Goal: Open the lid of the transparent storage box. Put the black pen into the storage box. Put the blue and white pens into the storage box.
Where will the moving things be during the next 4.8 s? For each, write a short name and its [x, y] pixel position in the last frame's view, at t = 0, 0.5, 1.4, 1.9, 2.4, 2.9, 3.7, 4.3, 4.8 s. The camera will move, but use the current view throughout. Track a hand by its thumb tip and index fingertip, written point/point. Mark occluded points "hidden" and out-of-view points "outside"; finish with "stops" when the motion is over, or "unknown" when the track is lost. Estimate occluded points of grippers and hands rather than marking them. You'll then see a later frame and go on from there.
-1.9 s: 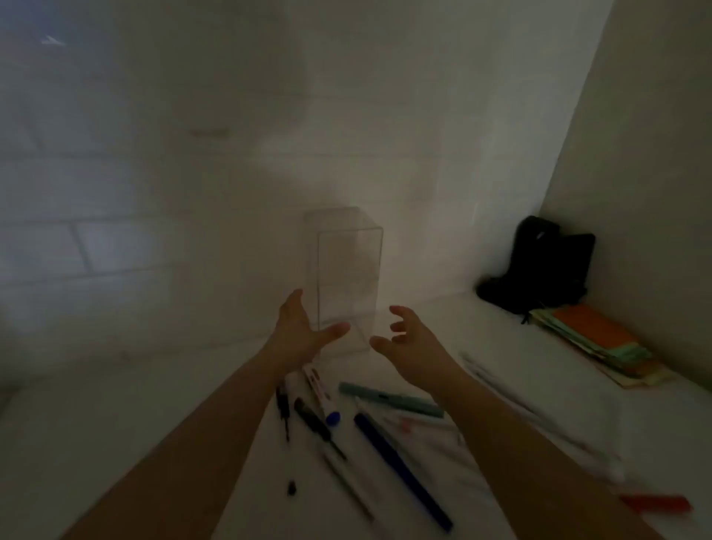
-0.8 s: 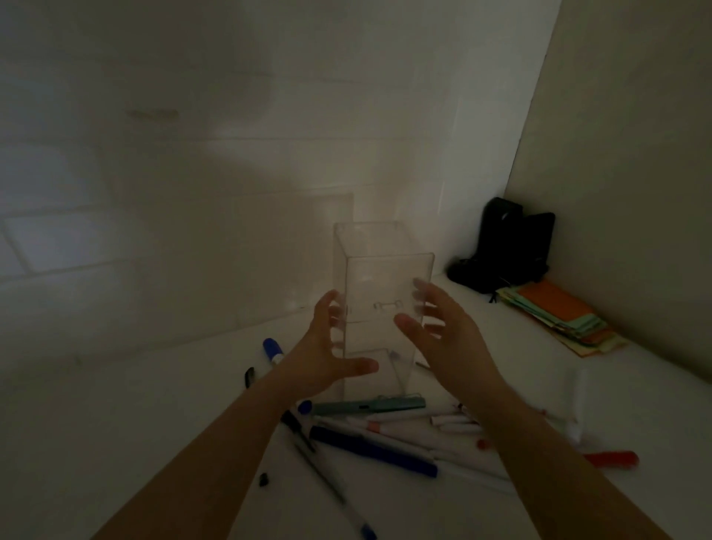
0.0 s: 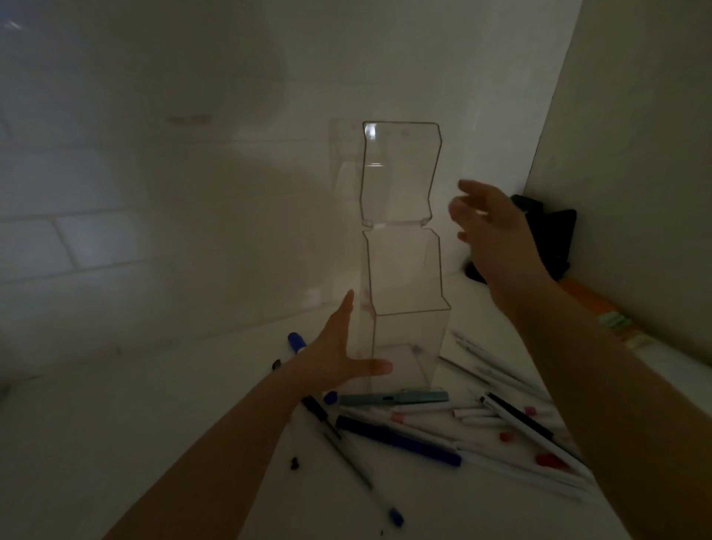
bunch of black pens: [318, 414] [289, 414] [255, 415] [328, 316] [415, 256] [413, 242] [399, 337] stops
bunch of blue and white pens: [398, 439] [398, 439] [398, 439] [398, 439] [377, 427] [397, 448] [496, 296] [418, 279] [394, 340]
white marker with blue cap: [303, 354] [303, 354] [303, 354] [303, 354] [303, 354] [303, 354] [303, 354] [308, 348] [374, 405]
green pen: [394, 397] [394, 397] [394, 397] [394, 397] [394, 397] [394, 397] [394, 397] [394, 397] [412, 400]
left hand: [390, 362]/[354, 292] [290, 396]/[273, 377] [277, 391]/[281, 401] [350, 308]/[361, 308] [432, 257]/[435, 252] [434, 242]/[435, 236] [405, 253]/[405, 229] [312, 365]/[290, 327] [366, 403]/[377, 374]
right hand: [453, 199]/[453, 178] [347, 460]/[347, 420] [342, 445]/[328, 409] [395, 397]/[388, 395] [398, 432]/[394, 401] [407, 430]/[389, 414] [469, 281]/[457, 281] [384, 265]/[390, 250] [492, 410]/[484, 399]

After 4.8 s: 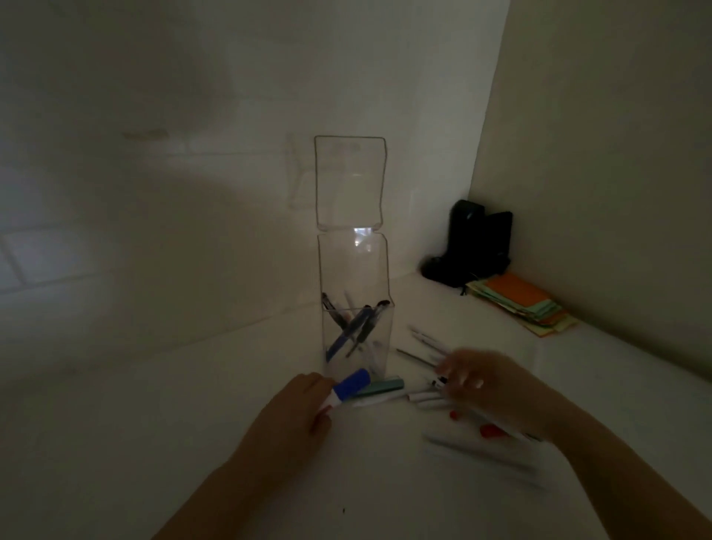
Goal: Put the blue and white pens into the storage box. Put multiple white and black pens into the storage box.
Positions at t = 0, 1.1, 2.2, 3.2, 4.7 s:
white marker with blue cap: [334, 396] [324, 217] hidden [352, 308] [352, 308]
green pen: [369, 389] [308, 194] hidden [329, 331] hidden
pair of white pens: [481, 458] [432, 232] hidden hidden hidden
bunch of white pens: [423, 397] [423, 397] [423, 397] [442, 379] [327, 253]
bunch of black and white pens: [485, 408] [485, 408] [485, 408] [510, 370] [375, 264]
left hand: [326, 395]/[336, 368] [336, 221]/[340, 204] [368, 310]/[377, 292] [430, 383]/[432, 359] [347, 260]/[341, 229]
right hand: [437, 388]/[430, 379] [415, 205]/[403, 241] [459, 341]/[460, 345] [495, 380]/[497, 345] [356, 263]/[359, 254]

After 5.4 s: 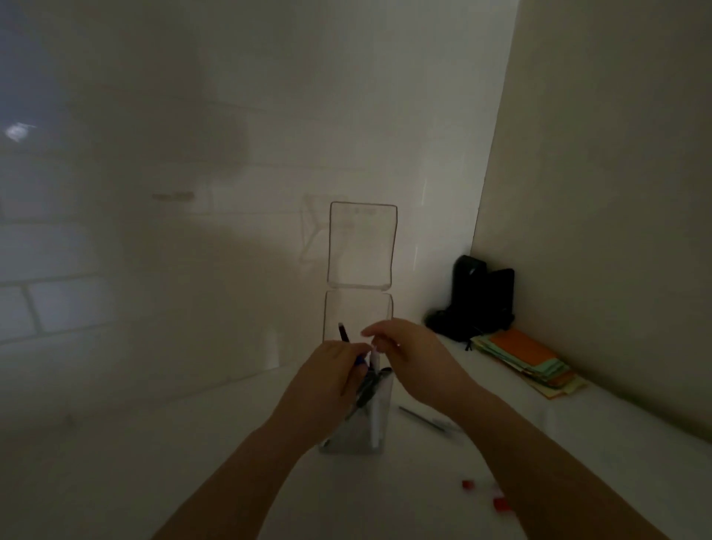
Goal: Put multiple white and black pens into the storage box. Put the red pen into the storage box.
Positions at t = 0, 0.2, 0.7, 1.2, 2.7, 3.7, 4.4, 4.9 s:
transparent storage box with hinged lid: [362, 384] [362, 384] [360, 377] [387, 420] [387, 422] [382, 426] [366, 414] [364, 419]
white marker with blue cap: [361, 368] [361, 368] [361, 364] [393, 411] [395, 408] [392, 411] [373, 404] [362, 399]
bunch of black and white pens: [375, 390] [380, 417] hidden hidden hidden hidden hidden hidden
red pens: [503, 502] [503, 502] [542, 501] [520, 494] [434, 359] [392, 399] [364, 401] [358, 436]
left hand: [361, 349]/[371, 334] [376, 364]/[381, 343] [383, 407]/[328, 332] [396, 463]/[353, 367] [410, 460]/[347, 364] [416, 473]/[343, 364] [396, 449]/[330, 354] [391, 456]/[322, 357]
right hand: [382, 336]/[360, 327] [447, 342]/[433, 334] [535, 506]/[501, 460] [514, 492]/[501, 472] [392, 278]/[396, 283] [351, 341]/[351, 322] [324, 331]/[325, 309] [331, 381]/[328, 380]

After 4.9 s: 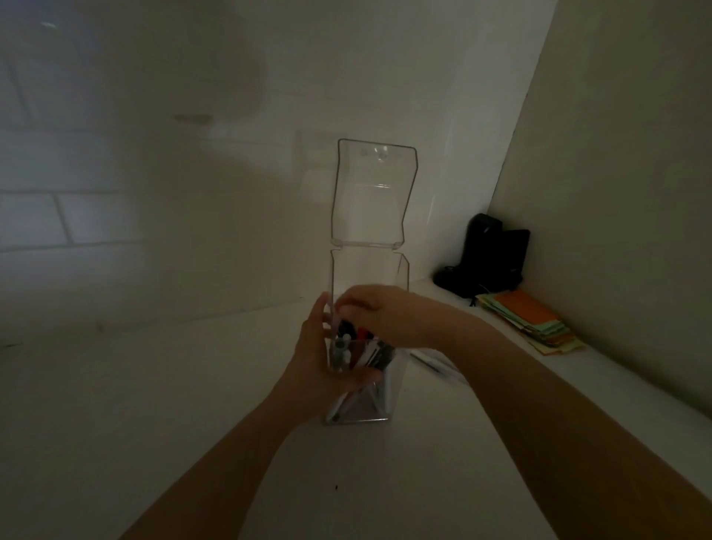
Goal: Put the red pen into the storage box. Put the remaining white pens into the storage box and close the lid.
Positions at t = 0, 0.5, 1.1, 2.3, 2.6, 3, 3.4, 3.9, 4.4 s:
transparent storage box with hinged lid: [366, 343] [347, 329] [340, 331] [357, 341] [363, 338] stops
red pens: [360, 340] [353, 328] [350, 325] [352, 330] [350, 336] [351, 334] [360, 330] [361, 332] [354, 330]
bunch of white pens with blue tips: [437, 364] [437, 364] [431, 349] [379, 235] [371, 266] [369, 281] [354, 296] [366, 303] [362, 317]
left hand: [388, 377]/[331, 286] [366, 367]/[323, 283] [347, 367]/[319, 290] [377, 373]/[332, 294] [378, 371]/[331, 295] [382, 372]/[329, 292] stops
right hand: [338, 307]/[335, 309] [473, 332]/[464, 327] [435, 374]/[436, 350] [350, 225]/[344, 251] [357, 239]/[354, 242] [373, 236]/[364, 231] [336, 267]/[326, 259] [356, 262]/[351, 260] [341, 247]/[335, 255]

